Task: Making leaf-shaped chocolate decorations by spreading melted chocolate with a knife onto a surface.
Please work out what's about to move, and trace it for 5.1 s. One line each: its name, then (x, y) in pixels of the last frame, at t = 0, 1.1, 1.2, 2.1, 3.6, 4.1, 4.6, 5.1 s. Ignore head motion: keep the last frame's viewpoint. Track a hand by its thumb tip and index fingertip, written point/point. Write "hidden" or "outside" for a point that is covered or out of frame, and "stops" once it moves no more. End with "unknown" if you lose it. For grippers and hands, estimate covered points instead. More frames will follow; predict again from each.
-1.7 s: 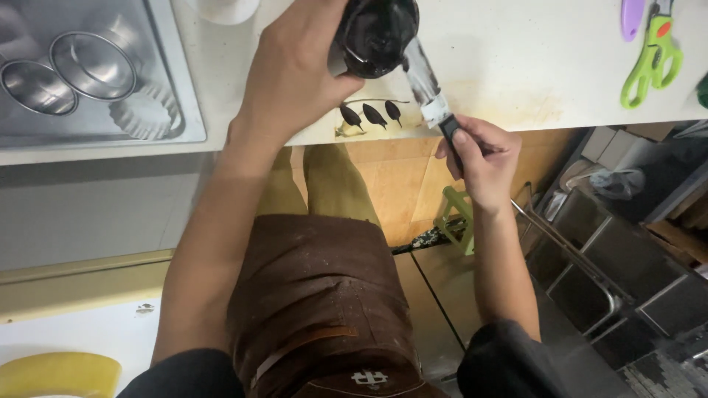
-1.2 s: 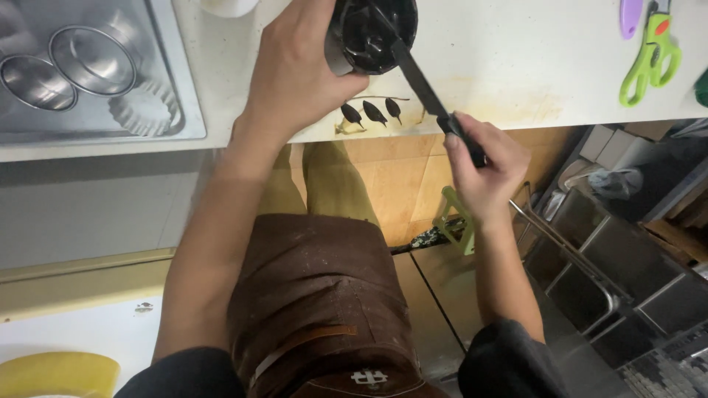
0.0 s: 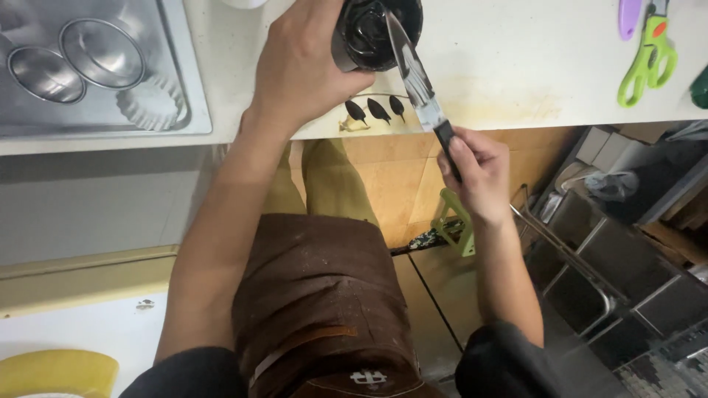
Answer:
dark cup of melted chocolate: (377, 31) (422, 49) (416, 43) (401, 49) (398, 44) (390, 41) (373, 27) (373, 25)
black-handled knife: (427, 105) (443, 117) (442, 122) (463, 117) (449, 118) (443, 120) (437, 113) (452, 131)
left hand: (365, 63)/outside (392, 35)/outside (402, 33)/outside (406, 54)/outside (387, 71)/outside (382, 68)/outside (369, 50)/outside (360, 53)/outside
right hand: (454, 143)/(440, 127) (470, 152)/(460, 133) (473, 157)/(465, 136) (489, 150)/(500, 118) (484, 145)/(479, 122) (478, 152)/(471, 130) (464, 144)/(459, 128) (487, 160)/(475, 145)

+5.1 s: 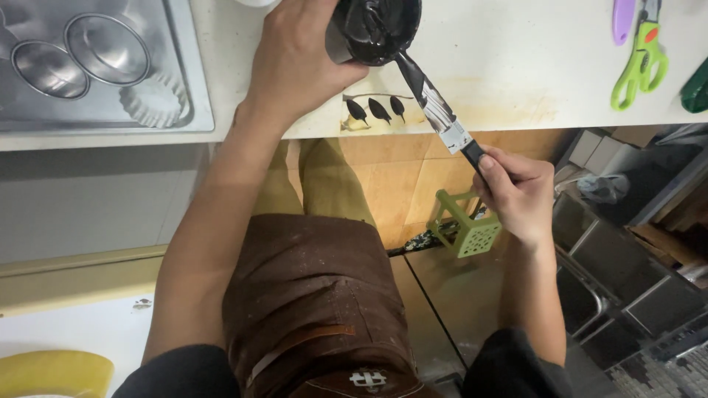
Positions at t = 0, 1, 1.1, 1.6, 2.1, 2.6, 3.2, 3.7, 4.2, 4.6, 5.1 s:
black-handled knife: (451, 133) (436, 117) (440, 125) (457, 130) (442, 104) (465, 127) (472, 138) (447, 119) (467, 136) (467, 140) (445, 160)
left hand: (362, 56)/outside (363, 59)/outside (364, 55)/outside (359, 58)/outside (365, 55)/outside (363, 56)/outside (362, 55)/outside (363, 53)/outside (357, 57)/outside (326, 64)/outside (403, 180)/(428, 165)
right hand: (486, 162)/(474, 146) (462, 148)/(457, 132) (469, 155)/(461, 141) (494, 163)/(486, 148) (479, 133)/(467, 122) (507, 158)/(497, 147) (515, 170)/(508, 155) (479, 153)/(470, 136) (505, 168)/(495, 156) (480, 188)/(478, 176) (449, 184)/(462, 174)

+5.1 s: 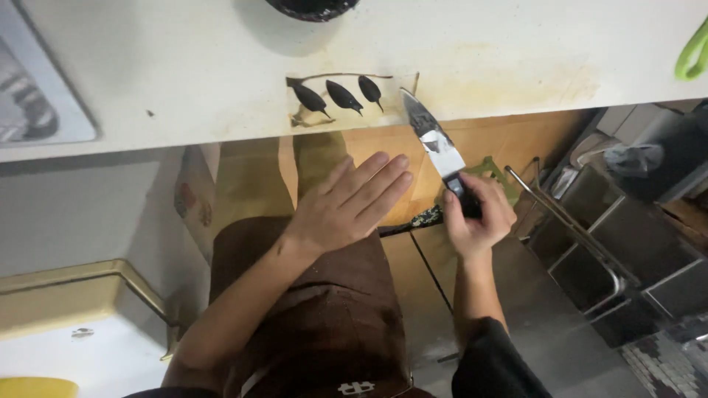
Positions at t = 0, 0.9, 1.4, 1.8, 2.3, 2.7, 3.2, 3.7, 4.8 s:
dark cup of melted chocolate: (312, 7) (312, 7) (312, 7) (312, 7) (312, 7) (312, 7) (312, 7) outside outside
black-handled knife: (442, 158) (434, 149) (433, 148) (434, 149) (441, 168) (440, 173) (445, 163) (427, 77) (475, 135)
left hand: (386, 189)/(416, 173) (386, 171)/(420, 150) (386, 172)/(419, 149) (389, 173)/(421, 153) (393, 185)/(428, 168) (391, 188)/(430, 174) (351, 167)/(356, 166) (360, 18)/outside (382, 19)/outside
right hand: (445, 189)/(463, 175) (440, 182)/(455, 168) (438, 181)/(454, 167) (439, 183)/(455, 169) (445, 199)/(461, 185) (445, 204)/(459, 191) (459, 193)/(443, 183) (433, 135)/(449, 108) (506, 199)/(508, 165)

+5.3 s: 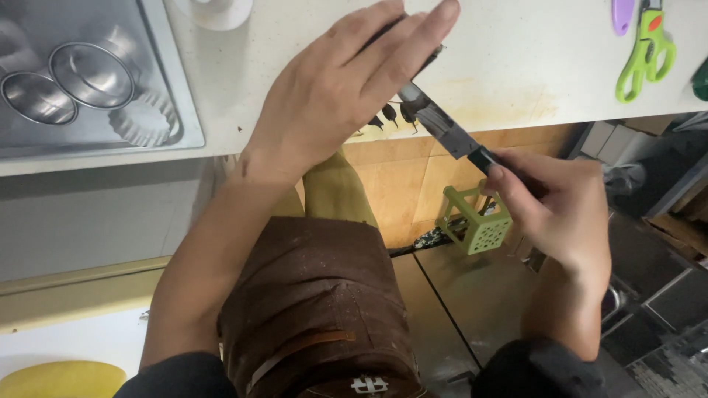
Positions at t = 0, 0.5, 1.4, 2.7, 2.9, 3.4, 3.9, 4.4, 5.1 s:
dark cup of melted chocolate: (412, 55) (407, 67) (368, 51) (362, 47) (365, 47) (367, 46) (365, 43) (364, 39) (337, 57)
black-handled knife: (456, 137) (451, 141) (416, 140) (401, 127) (408, 137) (422, 156) (432, 152) (405, 129) (452, 167)
left hand: (409, 40)/(450, 6) (403, 85)/outside (384, 76)/outside (376, 78)/(353, 0) (377, 74)/outside (372, 67)/(359, 4) (365, 66)/(349, 2) (363, 72)/outside (311, 95)/(262, 20)
right hand: (495, 173)/(491, 151) (486, 174)/(473, 155) (438, 172)/(428, 168) (428, 160)/(413, 153) (434, 171)/(420, 170) (450, 188)/(435, 198) (455, 187)/(440, 186) (426, 164)/(417, 159) (468, 198)/(455, 189)

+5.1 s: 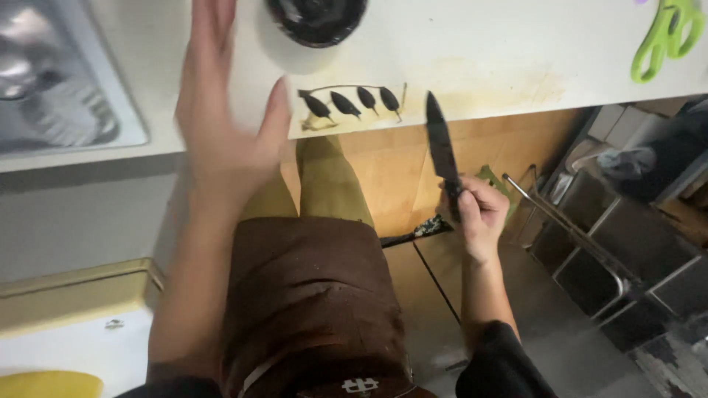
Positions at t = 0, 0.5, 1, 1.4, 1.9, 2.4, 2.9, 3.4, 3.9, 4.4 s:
dark cup of melted chocolate: (316, 15) (316, 15) (316, 15) (316, 15) (316, 15) (316, 15) (316, 15) (316, 15) outside outside
black-handled knife: (446, 160) (435, 154) (432, 149) (430, 148) (436, 155) (438, 166) (440, 169) (454, 166) (420, 82) (457, 119)
left hand: (280, 85)/outside (392, 174)/(425, 149) (392, 166)/(422, 146) (390, 167)/(422, 145) (395, 172)/(428, 153) (405, 180)/(432, 164) (404, 182)/(433, 167) (298, 120)/(271, 82) (355, 29)/outside (359, 18)/outside
right hand: (462, 194)/(449, 183) (442, 185)/(459, 173) (438, 177)/(454, 169) (437, 176)/(452, 167) (441, 182)/(458, 173) (443, 192)/(460, 183) (445, 196)/(461, 187) (453, 195)/(467, 184) (431, 118)/(443, 108) (478, 173)/(475, 157)

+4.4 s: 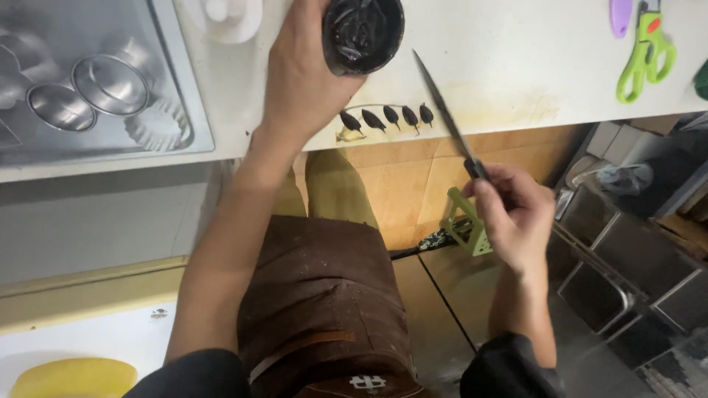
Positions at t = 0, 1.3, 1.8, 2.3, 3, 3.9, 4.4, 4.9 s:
dark cup of melted chocolate: (363, 34) (380, 76) (383, 80) (380, 80) (373, 77) (350, 48) (348, 46) (343, 47)
black-handled knife: (458, 138) (434, 153) (428, 147) (425, 158) (422, 155) (426, 155) (397, 129) (408, 148)
left hand: (373, 53)/outside (372, 85)/(329, 13) (387, 76)/(395, 38) (362, 90)/(332, 16) (377, 89)/(323, 13) (356, 59)/(341, 3) (348, 68)/(331, 6) (341, 75)/(320, 6)
right hand: (477, 186)/(474, 172) (463, 184)/(454, 171) (461, 174)/(451, 168) (461, 186)/(448, 186) (455, 183)/(442, 182) (454, 184)/(442, 194) (421, 158)/(410, 169) (432, 175)/(420, 168)

